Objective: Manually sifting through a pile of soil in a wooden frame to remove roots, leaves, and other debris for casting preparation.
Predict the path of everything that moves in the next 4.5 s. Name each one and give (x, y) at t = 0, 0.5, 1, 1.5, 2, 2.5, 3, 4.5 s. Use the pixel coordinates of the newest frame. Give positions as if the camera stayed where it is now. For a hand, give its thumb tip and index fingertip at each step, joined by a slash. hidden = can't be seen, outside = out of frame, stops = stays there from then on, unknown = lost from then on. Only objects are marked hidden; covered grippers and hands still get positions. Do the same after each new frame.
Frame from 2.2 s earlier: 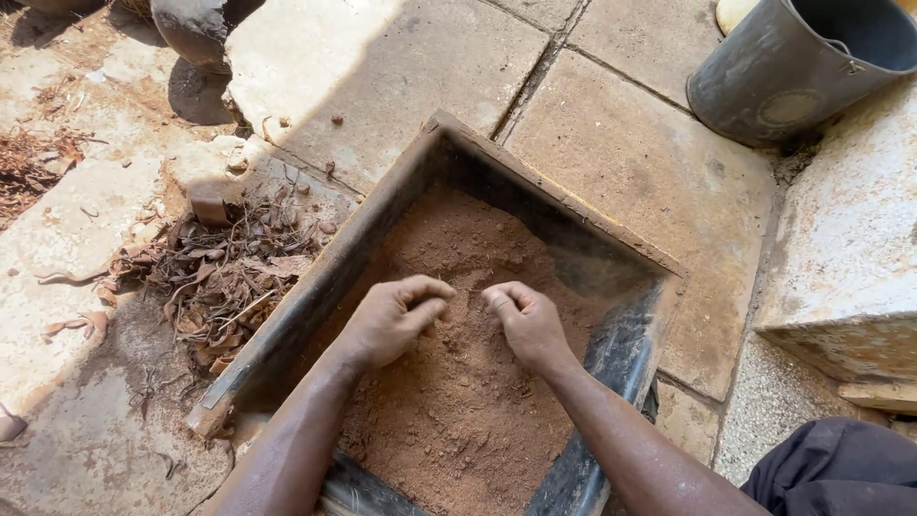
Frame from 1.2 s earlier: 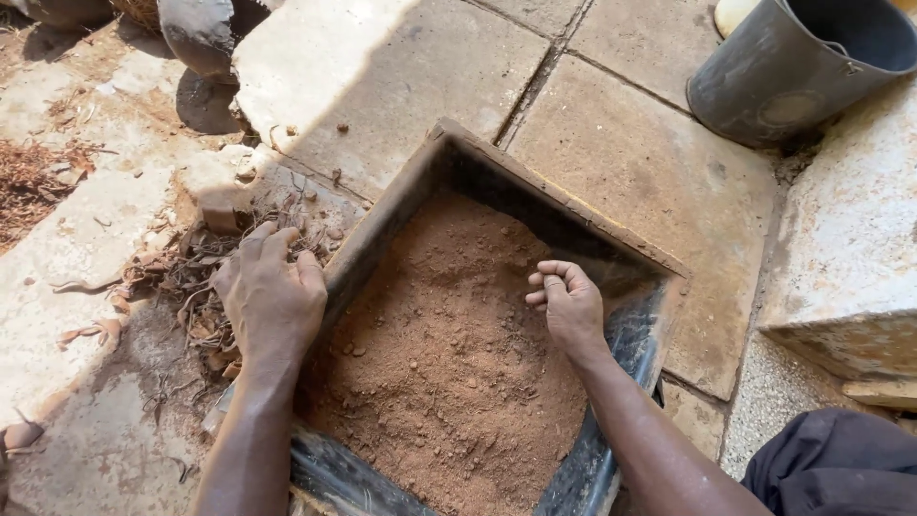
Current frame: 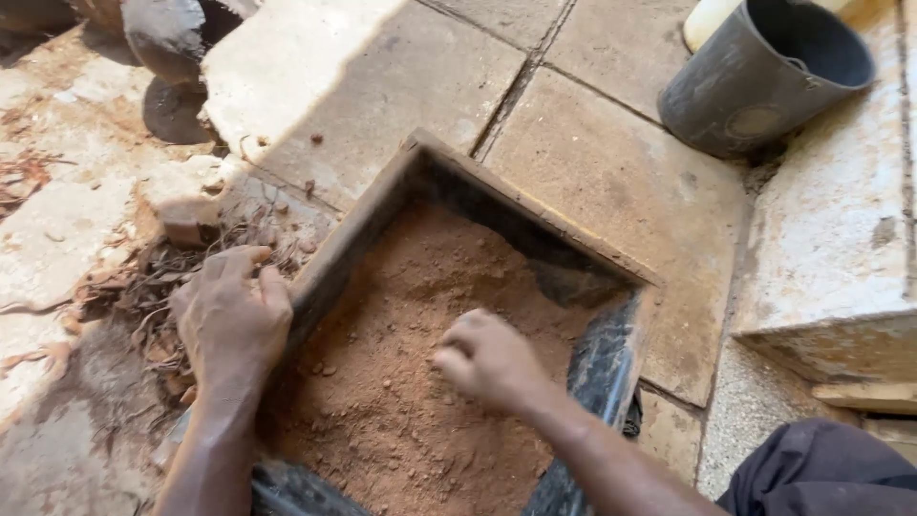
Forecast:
reddish-brown soil: (423, 361) (426, 355) (420, 355) (424, 371) (421, 370) (405, 378) (403, 381) (367, 430)
left hand: (269, 269)/(267, 249) (270, 267)/(266, 248) (270, 261)/(265, 248) (273, 269)/(267, 255) (273, 271)/(272, 256) (268, 273)/(268, 260) (267, 274)/(266, 259) (254, 301)/(260, 296)
right hand: (448, 346)/(453, 360) (485, 319)/(479, 300) (503, 345)/(505, 318) (490, 256)/(496, 287) (488, 300)/(496, 297) (513, 286)/(491, 262) (491, 280)/(469, 277) (446, 346)/(437, 336)

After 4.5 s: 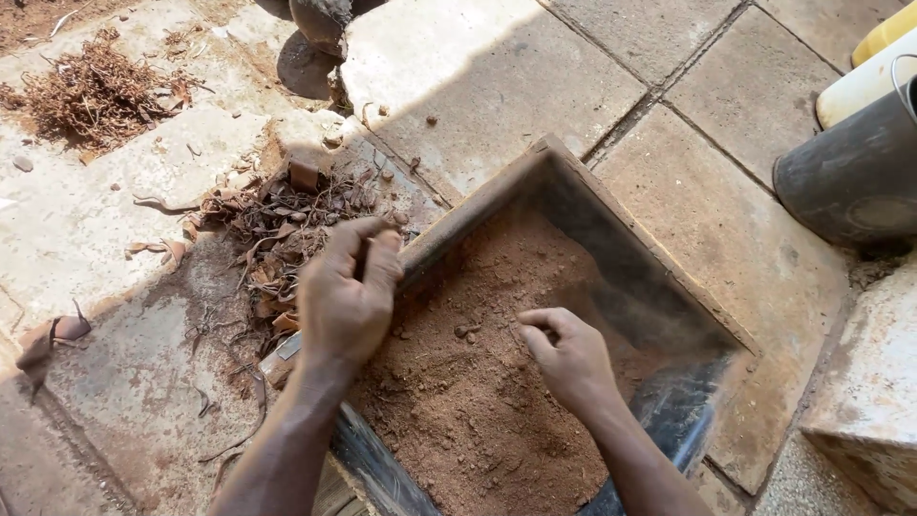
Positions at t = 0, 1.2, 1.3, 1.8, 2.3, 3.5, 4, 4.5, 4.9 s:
reddish-brown soil: (487, 358) (487, 358) (487, 358) (469, 355) (498, 338) (493, 343) (489, 368) (495, 347) (504, 351)
left hand: (395, 241)/(397, 239) (467, 349)/(487, 318) (472, 353)/(490, 327) (371, 252)/(318, 199) (399, 282)/(373, 250) (398, 276)/(368, 269) (396, 276)/(369, 265) (401, 273)/(372, 261) (403, 276)/(374, 261)
right hand: (522, 336)/(514, 325) (479, 333)/(471, 322) (487, 334)/(476, 330) (408, 427)/(399, 410) (340, 368)/(340, 368) (462, 487)/(444, 466) (531, 340)/(512, 316) outside (492, 417)/(479, 412)

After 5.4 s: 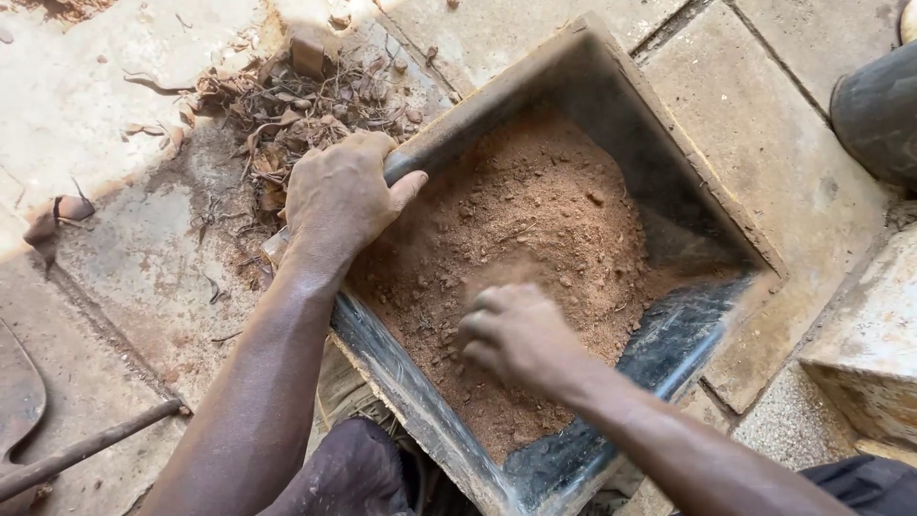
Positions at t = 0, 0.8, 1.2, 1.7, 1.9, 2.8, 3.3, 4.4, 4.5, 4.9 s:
reddish-brown soil: (513, 265) (510, 274) (510, 274) (506, 264) (503, 263) (489, 282) (489, 282) (509, 279) (512, 272) (502, 274)
left hand: (420, 181)/(387, 166) (413, 180)/(387, 159) (412, 184)/(385, 163) (416, 176)/(386, 161) (413, 175)/(384, 156) (310, 120)/(255, 27) (426, 208)/(433, 152) (377, 147)/(366, 148) (375, 149)/(364, 148) (368, 143)/(361, 144)
right hand: (467, 350)/(469, 333) (496, 319)/(494, 308) (436, 217)/(451, 190) (490, 368)/(491, 366) (506, 341)/(491, 327) (526, 216)/(527, 208) (502, 195)/(497, 189) (430, 320)/(434, 294) (420, 329)/(425, 320) (497, 288)/(492, 284)

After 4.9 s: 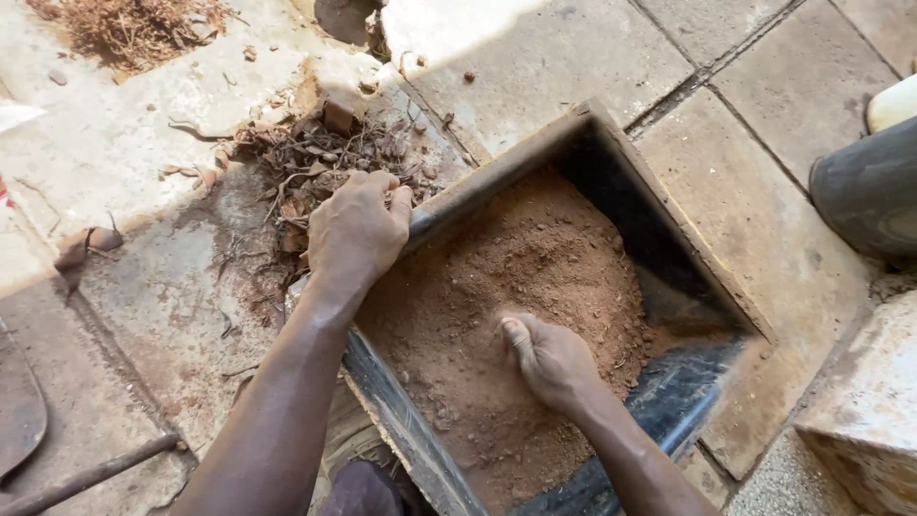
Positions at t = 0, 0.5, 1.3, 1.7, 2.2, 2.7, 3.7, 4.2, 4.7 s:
reddish-brown soil: (513, 315) (513, 318) (502, 317) (528, 319) (532, 315) (538, 313) (526, 332) (529, 334) (539, 334)
left hand: (402, 192)/(394, 192) (404, 195)/(395, 196) (394, 194)/(389, 195) (530, 258)/(536, 224) (485, 267)/(477, 273) (500, 255)/(517, 244) (499, 260)/(522, 240) (502, 259)/(515, 253) (481, 293)/(479, 294)
right hand: (510, 328)/(504, 324) (466, 379)/(468, 334) (519, 318)/(527, 348) (548, 347)/(569, 319) (581, 325)/(578, 306) (532, 333)/(520, 302) (585, 307)/(588, 285) (595, 284)/(597, 300) (533, 275)/(540, 248)

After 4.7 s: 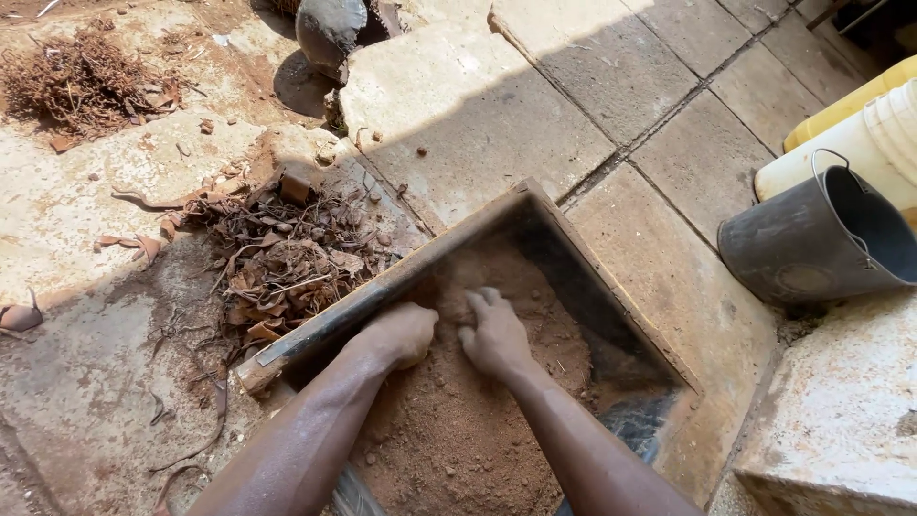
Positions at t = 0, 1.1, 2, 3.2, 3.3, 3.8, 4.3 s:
reddish-brown soil: (476, 390) (461, 388) (471, 393) (474, 403) (461, 401) (461, 401) (460, 377)
left hand: (418, 352)/(417, 353) (410, 317)/(413, 321) (443, 313)/(441, 317) (438, 337)/(459, 335) (454, 336)/(472, 338) (466, 303)/(463, 310) (384, 251)/(368, 235)
right hand: (466, 332)/(471, 305) (528, 303)/(533, 321) (453, 372)/(466, 342) (479, 366)/(476, 361) (493, 355)/(494, 344) (484, 357)/(502, 327) (474, 408)/(488, 370)

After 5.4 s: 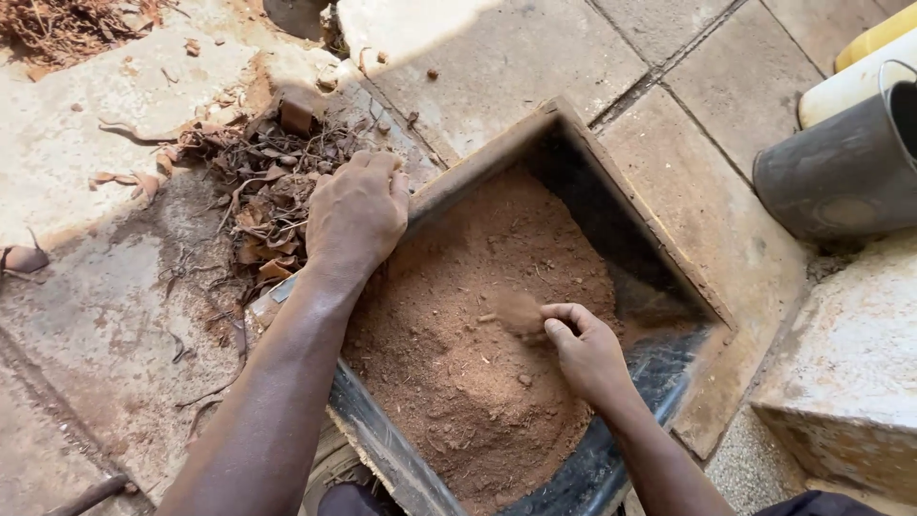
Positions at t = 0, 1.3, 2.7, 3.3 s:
left hand: (400, 179)/(396, 174) (394, 177)/(389, 172) (380, 183)/(381, 190) (382, 186)/(382, 193)
right hand: (543, 327)/(535, 314) (438, 447)/(446, 456) (440, 369)/(426, 331) (436, 301)/(440, 271)

